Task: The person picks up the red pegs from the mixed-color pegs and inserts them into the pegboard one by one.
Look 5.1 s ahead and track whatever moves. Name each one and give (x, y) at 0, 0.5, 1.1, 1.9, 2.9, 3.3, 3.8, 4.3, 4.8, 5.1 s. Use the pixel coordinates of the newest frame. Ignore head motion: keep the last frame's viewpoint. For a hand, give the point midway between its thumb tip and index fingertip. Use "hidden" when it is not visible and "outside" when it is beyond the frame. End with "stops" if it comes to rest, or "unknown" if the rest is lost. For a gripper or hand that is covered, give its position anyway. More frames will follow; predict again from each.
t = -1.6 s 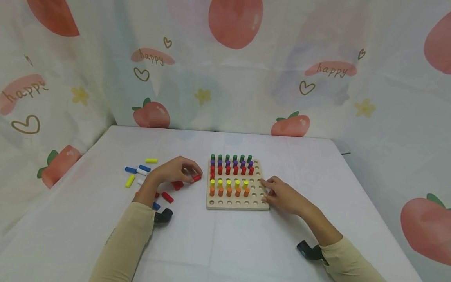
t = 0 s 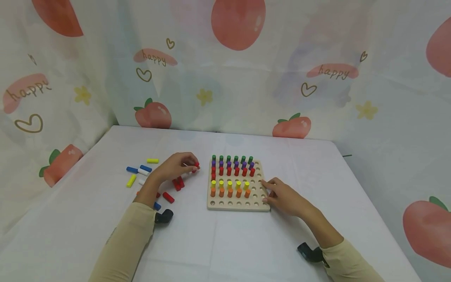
red wooden peg: (197, 167) (197, 165) (199, 164) (208, 165) (214, 165) (217, 165) (220, 167) (222, 170) stops
left hand: (206, 166) (206, 165) (209, 163) (218, 165) (225, 165) (227, 166) (230, 168) (231, 172) (231, 175) (231, 175)

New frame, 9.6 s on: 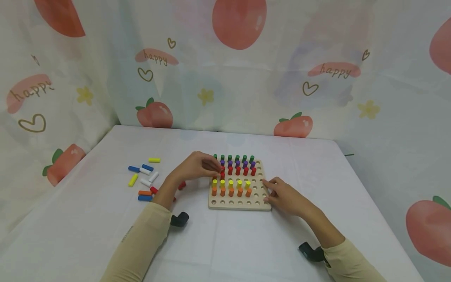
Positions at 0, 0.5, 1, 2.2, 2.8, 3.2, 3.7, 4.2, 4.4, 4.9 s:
red wooden peg: (184, 184) (184, 184) (184, 184) (184, 184) (184, 184) (185, 180) (186, 180) (189, 181) (189, 179) (187, 173)
left hand: (228, 172) (222, 170) (215, 171) (196, 172) (194, 173) (194, 173) (196, 174) (197, 174) (197, 171) (197, 168)

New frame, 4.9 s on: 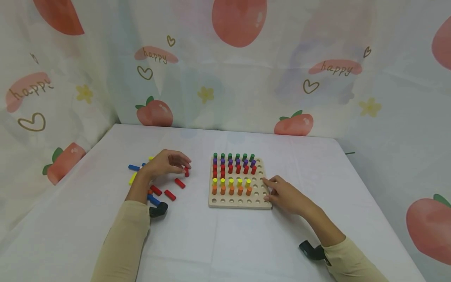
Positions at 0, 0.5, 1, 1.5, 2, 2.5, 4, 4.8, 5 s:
red wooden peg: (187, 172) (187, 172) (188, 170) (191, 165) (195, 162) (199, 160) (215, 164) (222, 166) (224, 165)
left hand: (197, 167) (198, 171) (198, 172) (201, 164) (206, 161) (210, 160) (226, 166) (232, 167) (233, 167)

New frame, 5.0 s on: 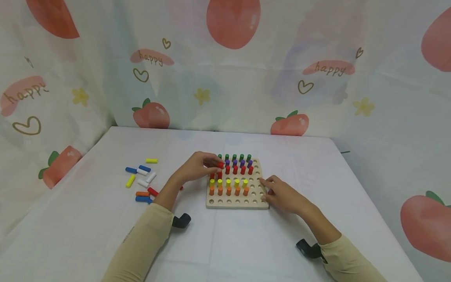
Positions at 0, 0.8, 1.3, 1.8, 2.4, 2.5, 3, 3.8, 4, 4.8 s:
red wooden peg: (221, 166) (228, 168) (231, 170) (230, 171) (229, 172) stops
left hand: (230, 167) (238, 169) (239, 173) stops

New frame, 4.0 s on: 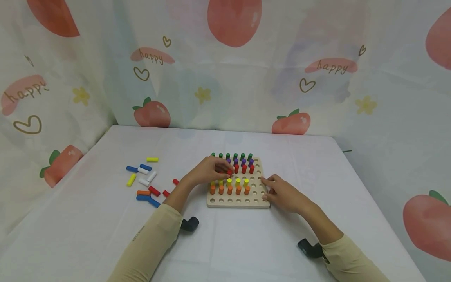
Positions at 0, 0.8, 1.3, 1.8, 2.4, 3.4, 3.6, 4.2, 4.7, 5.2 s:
left hand: (239, 174) (238, 174) (238, 173) (233, 171) (219, 171) (196, 177) (191, 178) (184, 179) stops

